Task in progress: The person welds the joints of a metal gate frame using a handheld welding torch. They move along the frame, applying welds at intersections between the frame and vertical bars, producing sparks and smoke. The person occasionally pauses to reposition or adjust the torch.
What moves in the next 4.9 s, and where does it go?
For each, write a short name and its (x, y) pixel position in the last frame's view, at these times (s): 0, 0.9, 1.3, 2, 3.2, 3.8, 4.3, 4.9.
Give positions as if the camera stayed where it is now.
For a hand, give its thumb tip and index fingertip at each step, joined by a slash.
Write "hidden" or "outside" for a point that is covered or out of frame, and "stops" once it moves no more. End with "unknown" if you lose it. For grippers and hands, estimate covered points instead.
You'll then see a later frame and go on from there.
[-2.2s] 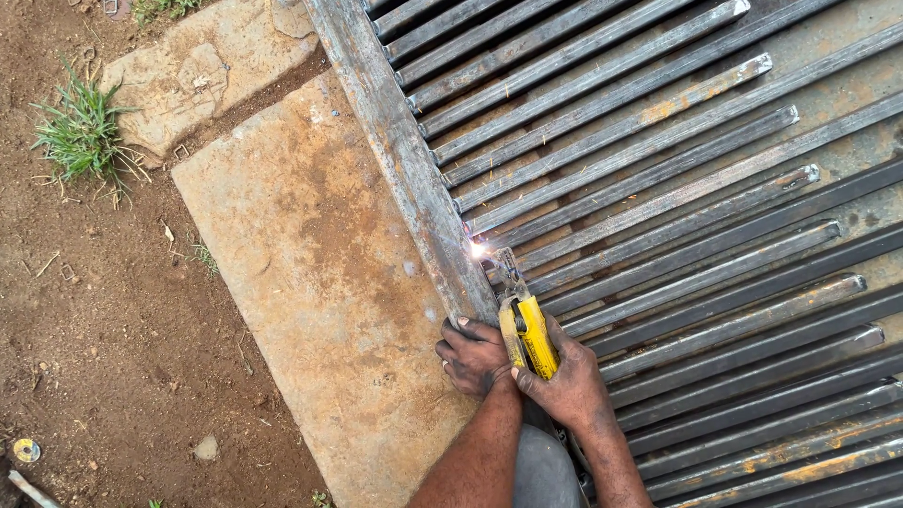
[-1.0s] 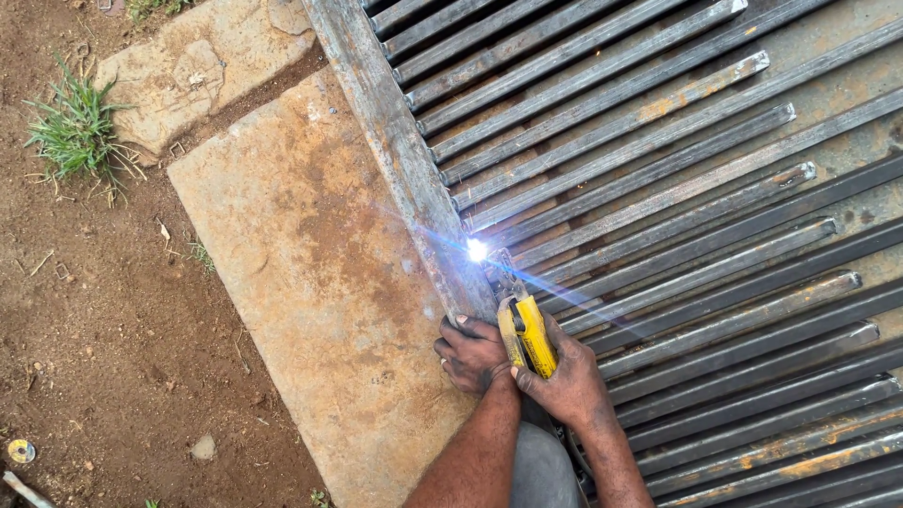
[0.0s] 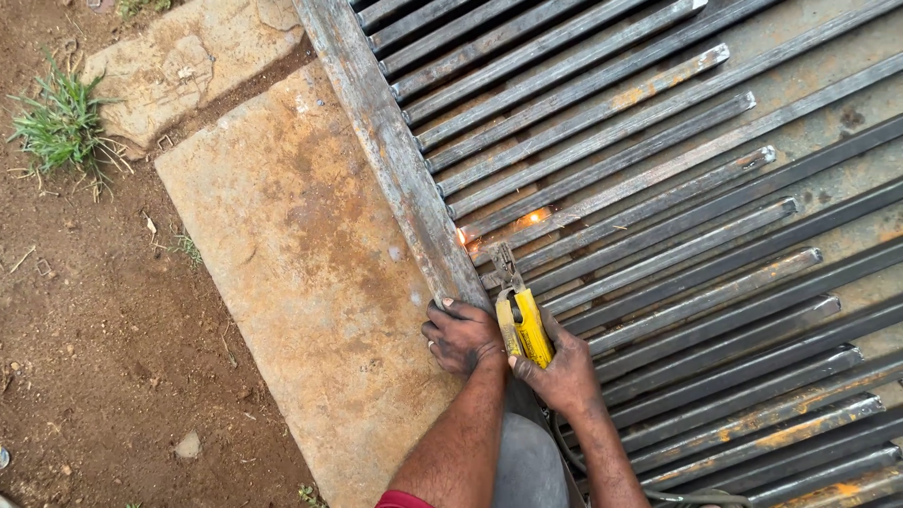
right hand: (509, 361)/(542, 309) (509, 369)/(542, 314) (507, 370)/(537, 314) (509, 371)/(536, 319) (512, 372)/(546, 318) (512, 375)/(545, 319) stops

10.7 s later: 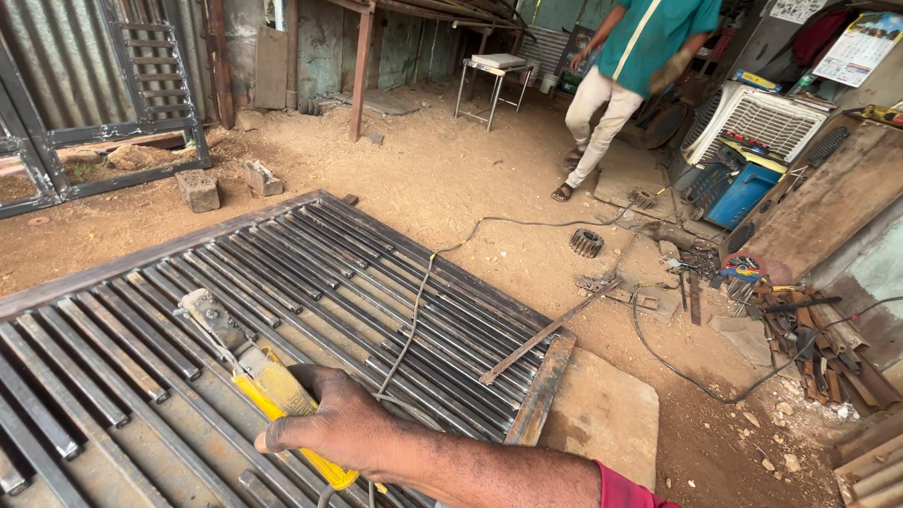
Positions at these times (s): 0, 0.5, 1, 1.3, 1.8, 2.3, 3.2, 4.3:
yellow electrode holder: (268, 388) (263, 389) (192, 442) (184, 436) (169, 444) (206, 375) outside outside
long thin welding rod: hidden hidden hidden hidden (502, 241) (369, 403) hidden hidden
right hand: (263, 442)/(263, 398) (259, 443)/(254, 398) (186, 505)/(192, 452) (182, 507)/(194, 470) (180, 495)/(197, 438) (208, 426)/(213, 399) outside outside

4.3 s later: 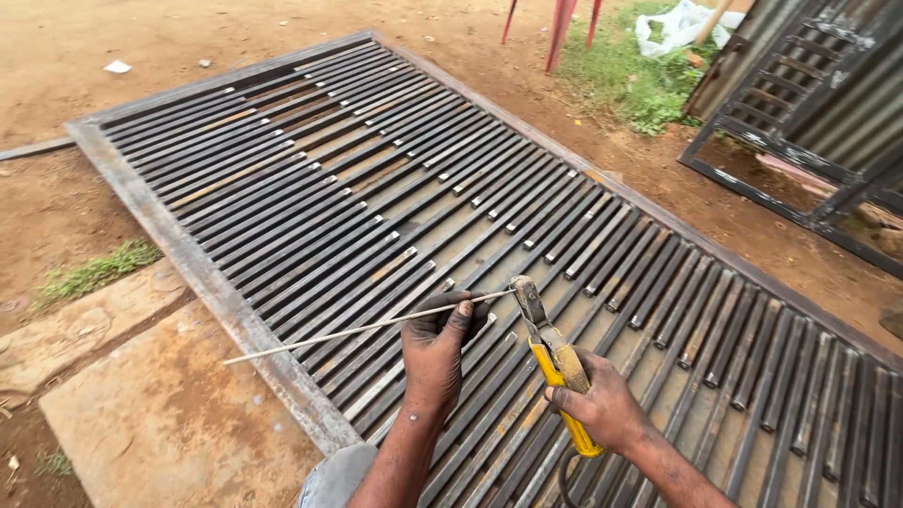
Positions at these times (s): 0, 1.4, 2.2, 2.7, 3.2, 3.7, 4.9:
yellow electrode holder: (556, 361) (491, 430) (486, 449) (492, 464) (480, 466) (479, 464) (478, 458)
long thin welding rod: (370, 327) (392, 390) (387, 410) (393, 418) (384, 412) stops
left hand: (466, 307)/(468, 297) outside outside outside outside stops
right hand: (549, 392)/(555, 367) (489, 468)/(491, 410) (493, 482)/(489, 440) (490, 497)/(489, 460) (478, 506)/(478, 443) (477, 503)/(477, 451) (470, 493)/(477, 451)

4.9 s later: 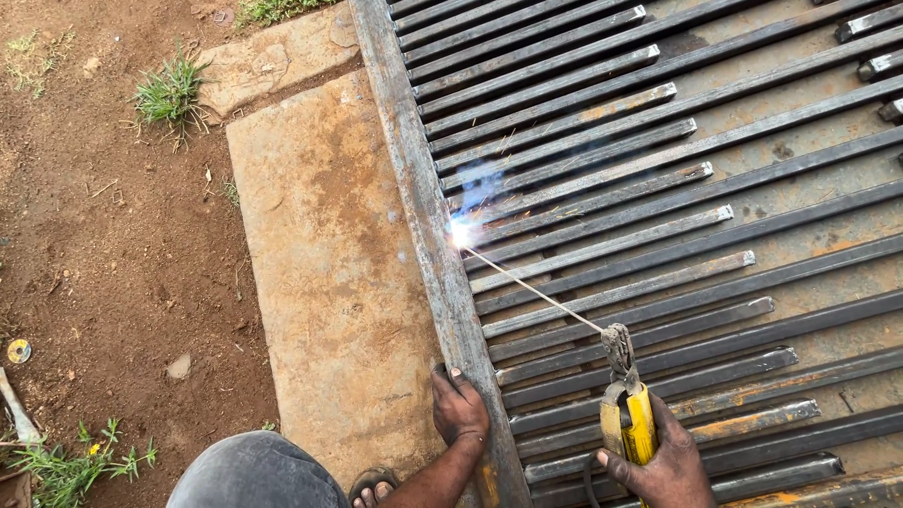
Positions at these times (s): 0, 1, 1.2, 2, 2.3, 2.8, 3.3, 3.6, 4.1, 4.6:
long thin welding rod: (535, 289) (536, 290) (537, 290) (534, 289) (532, 287) (544, 310) (548, 273) (541, 292) (539, 298) (534, 299)
left hand: (457, 372)/(430, 372) (457, 372)/(430, 372) (455, 372)/(431, 373) (455, 371)/(434, 372) (454, 372)/(431, 369) (454, 364)/(437, 355) (457, 362)/(434, 359) stops
right hand: (595, 450)/(628, 394) (595, 449)/(634, 395) (596, 449)/(636, 390) (593, 450)/(634, 386) (595, 449)/(631, 387) (594, 412)/(622, 358) (609, 439)/(641, 382) (611, 455)/(648, 393) (611, 458)/(635, 399) (602, 458)/(628, 394)

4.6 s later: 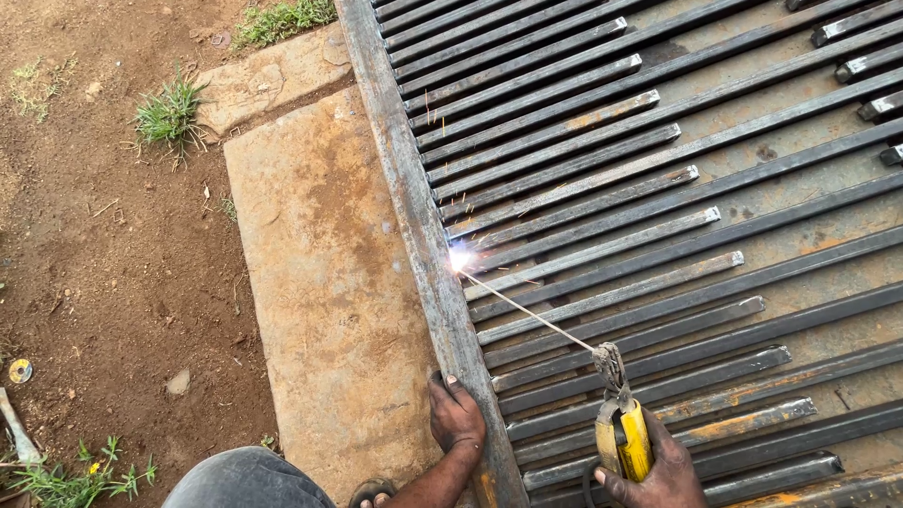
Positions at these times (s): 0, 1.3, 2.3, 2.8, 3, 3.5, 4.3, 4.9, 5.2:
yellow electrode holder: (621, 428) (621, 428) (621, 431) (623, 430) (623, 431) (631, 444) stops
long thin welding rod: (528, 310) (527, 312) (529, 314) (530, 314) (530, 315) (537, 323) stops
right hand: (599, 468)/(625, 403) (594, 469)/(623, 405) (596, 469)/(626, 410) (596, 469)/(627, 412) (595, 469)/(627, 413) (607, 485)/(632, 426) stops

